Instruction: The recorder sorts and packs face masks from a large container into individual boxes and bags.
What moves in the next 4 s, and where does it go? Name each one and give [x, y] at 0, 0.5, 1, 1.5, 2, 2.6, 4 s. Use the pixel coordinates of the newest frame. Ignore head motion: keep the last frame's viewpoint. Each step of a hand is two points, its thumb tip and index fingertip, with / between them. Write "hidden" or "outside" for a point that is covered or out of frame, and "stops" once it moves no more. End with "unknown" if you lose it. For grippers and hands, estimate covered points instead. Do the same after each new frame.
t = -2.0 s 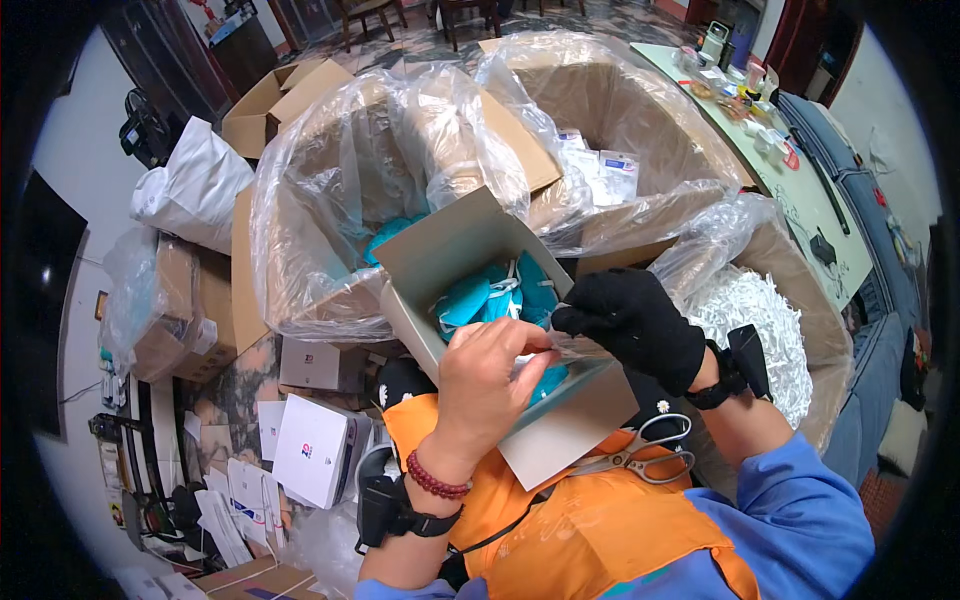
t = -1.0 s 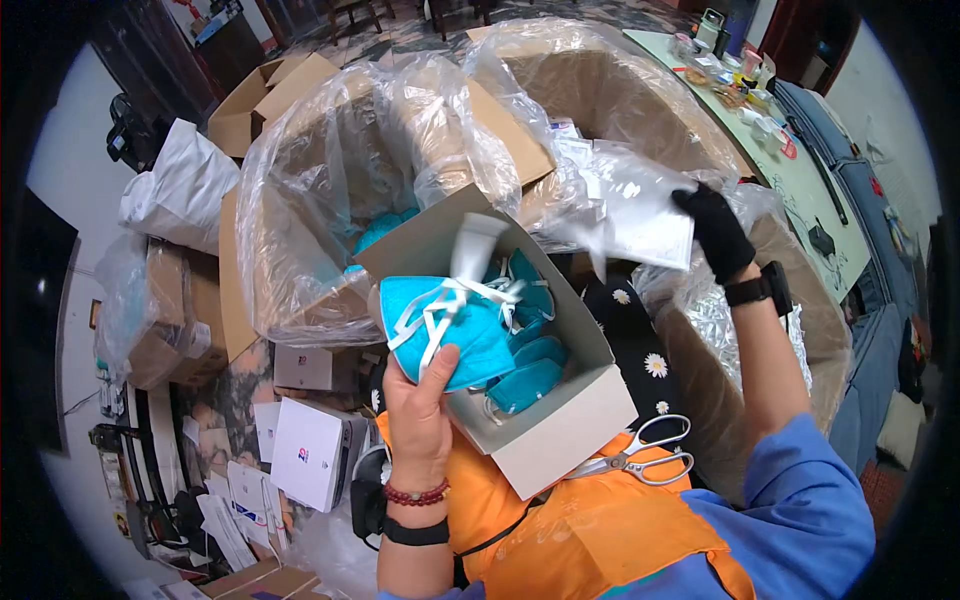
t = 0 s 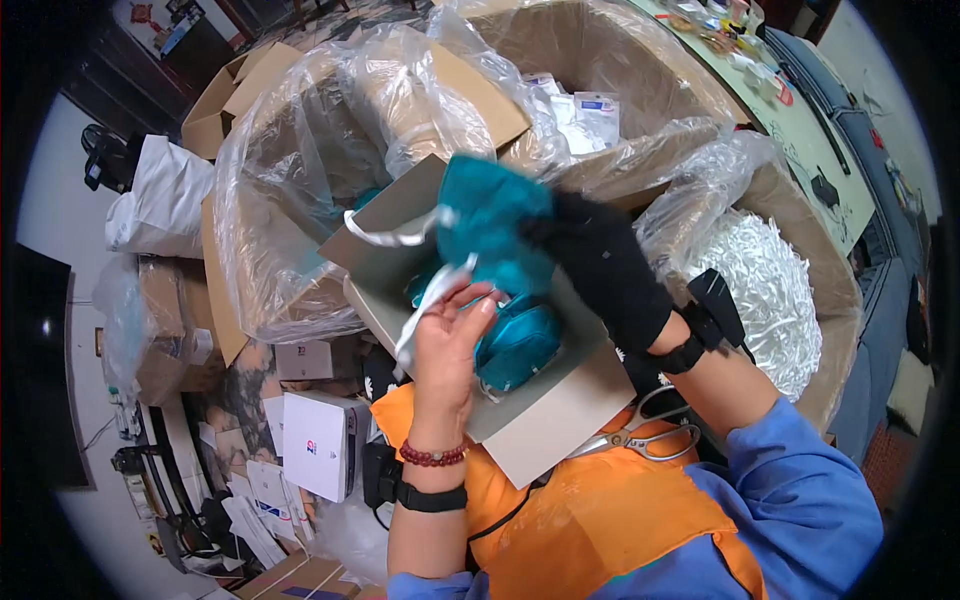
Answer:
teal face mask with white straps: [494, 220] [515, 222] [525, 241] [483, 290] [521, 266] [501, 307] hidden
stack of teal face masks: [519, 345] [530, 344] [483, 353] [477, 355] [479, 375] [489, 369] [506, 357]
left hand: [485, 301]/[479, 286] [518, 371]/[505, 337] [443, 351]/[424, 318] [460, 345]/[425, 329] [478, 375]/[447, 363] [480, 365]/[454, 358] [467, 302]/[479, 320]
right hand: [531, 245]/[523, 224] [568, 246]/[551, 219] [568, 254]/[566, 235] [525, 345]/[537, 321] [559, 267]/[553, 220] [537, 322]/[543, 296] [531, 360]/[534, 317]

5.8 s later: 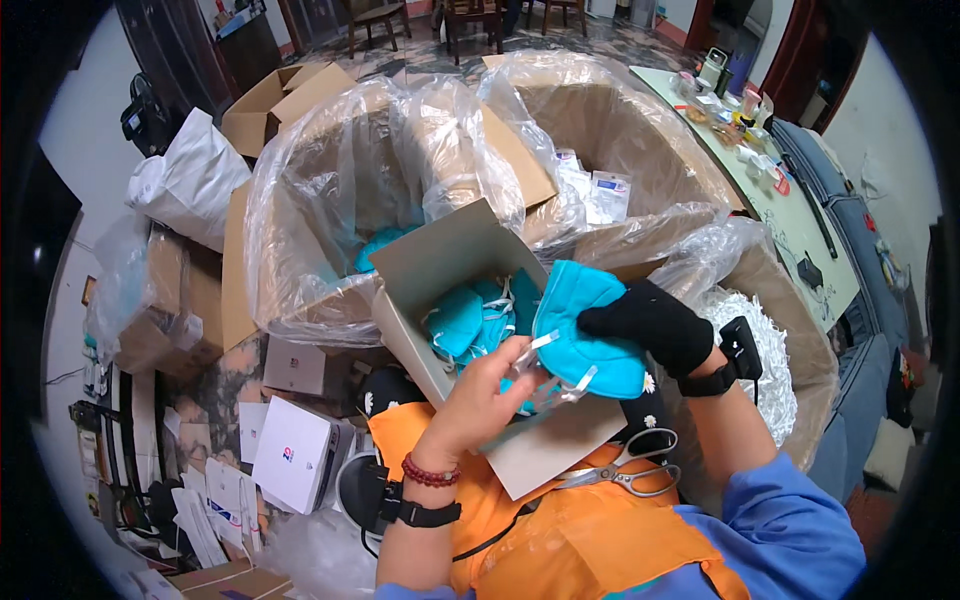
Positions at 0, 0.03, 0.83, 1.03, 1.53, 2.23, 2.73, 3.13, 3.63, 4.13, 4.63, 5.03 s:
stack of teal face masks: [588, 333] [591, 330] [649, 296] [635, 297] [611, 328] [644, 278] [649, 279] [651, 291] [589, 456] [574, 403] [583, 488] [556, 487]
left hand: [538, 378]/[540, 355] [529, 374]/[533, 359] [429, 365]/[433, 388] [471, 359]/[480, 365] [572, 369]/[566, 313] [509, 360]/[537, 369] [499, 380]/[517, 386] [500, 375]/[513, 376] [501, 397]/[505, 389] [529, 422]/[544, 414] [553, 536]/[561, 524] [556, 490]/[582, 481]
right hand: [592, 328]/[579, 319] [596, 325]/[581, 318] [655, 260]/[626, 255] [646, 268]/[618, 258] [618, 290]/[585, 287] [656, 246]/[631, 236] [663, 253]/[647, 247] [674, 265]/[630, 248] [572, 472]/[537, 458] [571, 381]/[556, 379] [609, 541]/[568, 524] [586, 564]/[539, 525]

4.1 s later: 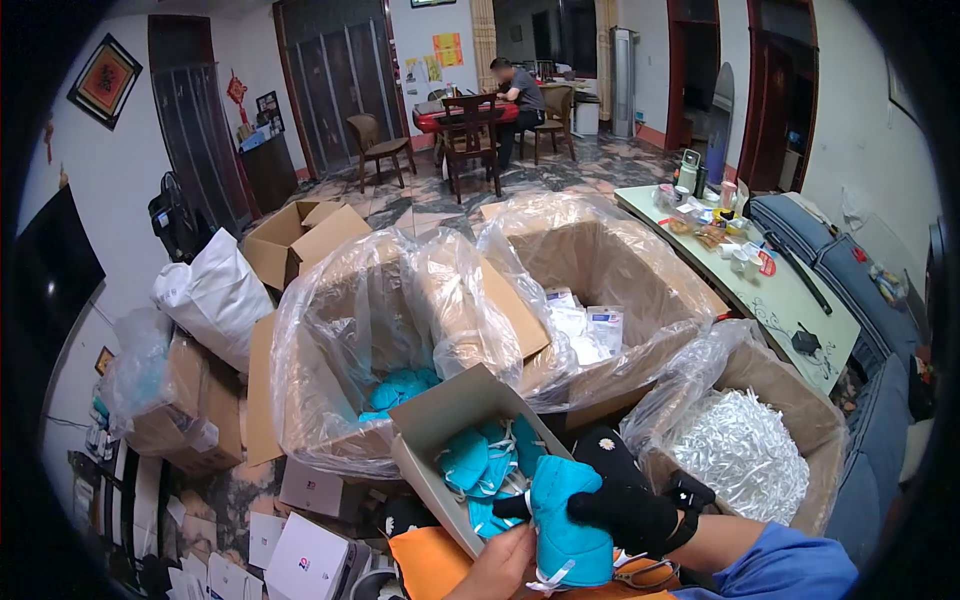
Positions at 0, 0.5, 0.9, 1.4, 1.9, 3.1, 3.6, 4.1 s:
stack of teal face masks: [569, 520] [575, 585] [550, 585] [556, 563] [556, 569] [577, 588] [550, 572] hidden
left hand: [529, 538]/[543, 531] outside [552, 589]/[579, 582] [522, 566]/[555, 556] [529, 568]/[567, 557] outside outside outside
right hand: [563, 504]/[552, 502] outside outside [560, 595]/[535, 562] [570, 597]/[548, 564] outside outside/[539, 595] outside

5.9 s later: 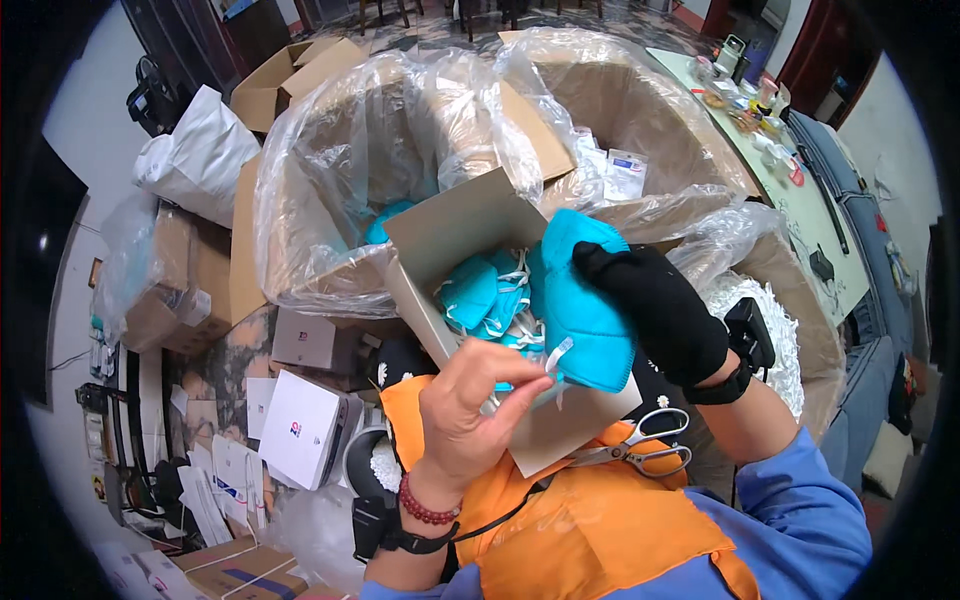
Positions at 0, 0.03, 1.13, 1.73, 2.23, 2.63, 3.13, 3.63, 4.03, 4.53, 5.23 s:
stack of teal face masks: [583, 303] [591, 298] [675, 225] [589, 387] [647, 528] [704, 337] [556, 326] [553, 343] [535, 381] [537, 435] [517, 401]
left hand: [541, 387]/[533, 365] [541, 386]/[535, 374] [555, 400]/[568, 400] [555, 416]/[558, 409] [559, 549]/[556, 538] [378, 474]/[386, 491] [397, 484]/[387, 480] [460, 364]/[460, 370] [529, 361]/[516, 335] [533, 403]/[529, 390] [512, 336]/[493, 352]
right hand: [590, 288]/[574, 259] [593, 287]/[579, 255] [685, 185]/[632, 180] [592, 385]/[571, 371] [640, 558]/[617, 533] [707, 309]/[674, 293] [573, 326]/[567, 321] [572, 336]/[575, 324] [578, 356]/[576, 327] [560, 409]/[552, 377] [564, 437]/[548, 435]

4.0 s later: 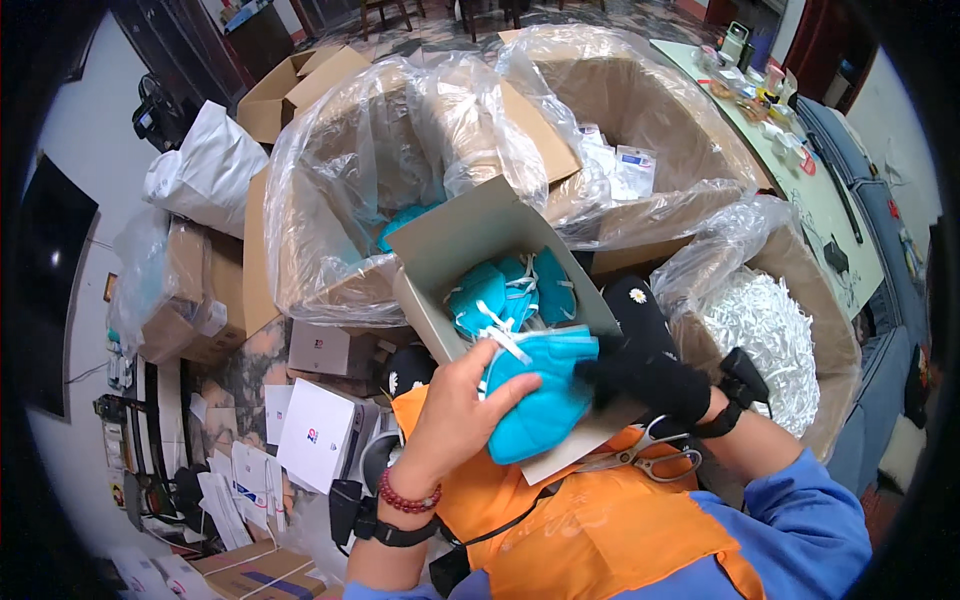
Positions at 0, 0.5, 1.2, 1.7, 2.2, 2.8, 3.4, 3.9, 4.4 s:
stack of teal face masks: [537, 393] [540, 447] [519, 413] [513, 392] [474, 362] [486, 367] [492, 335] [482, 401] [501, 381]
bunch of white mask straps: hidden hidden hidden hidden hidden hidden [573, 370] [531, 283] [553, 334]
left hand: [529, 375]/[515, 348] [534, 416]/[531, 402] [513, 348]/[496, 364] [494, 323]/[483, 342] [440, 292]/[441, 308] [456, 290]/[450, 313] [433, 274]/[439, 286] [441, 287]/[492, 338] [423, 283]/[471, 301]
right hand: [580, 366]/[579, 336] [561, 421]/[554, 388] [567, 448]/[550, 446] [582, 411]/[580, 403] [565, 423]/[538, 407] [537, 415]/[518, 401] [570, 374]/[572, 361] [518, 339]/[507, 299] [531, 362]/[531, 351]

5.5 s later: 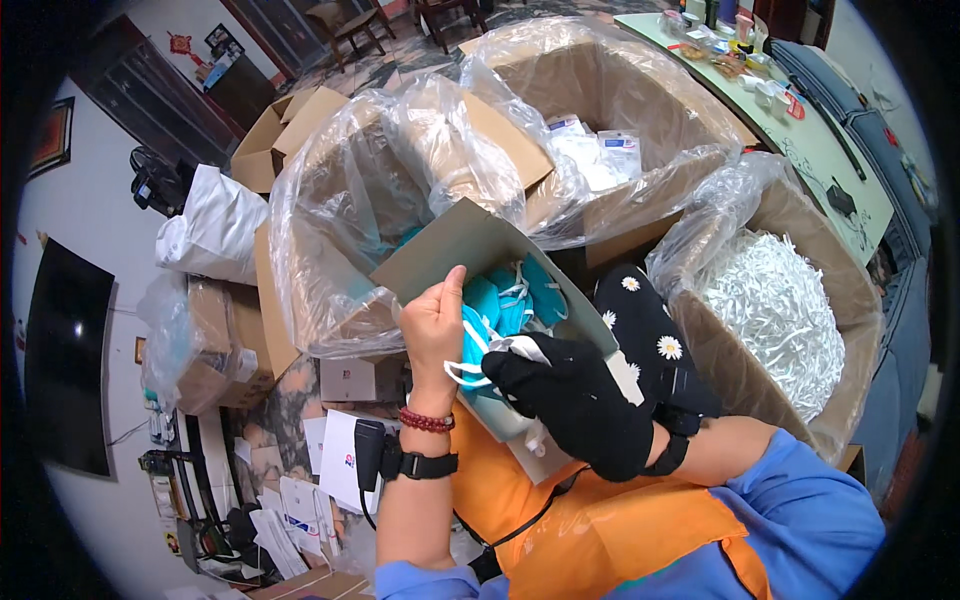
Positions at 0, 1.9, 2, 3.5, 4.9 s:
small bunch of teal face masks: hidden [490, 311] [490, 311] [526, 353] [511, 358]
left hand: [455, 271]/[456, 310] [519, 346]/[482, 302] [514, 345]/[478, 300] [496, 352]/[508, 339] [499, 355]/[488, 343]
right hand: [494, 380]/[483, 368] [793, 285]/[804, 281] [793, 285]/[803, 279] [575, 311]/[542, 287] [554, 352]/[544, 347]

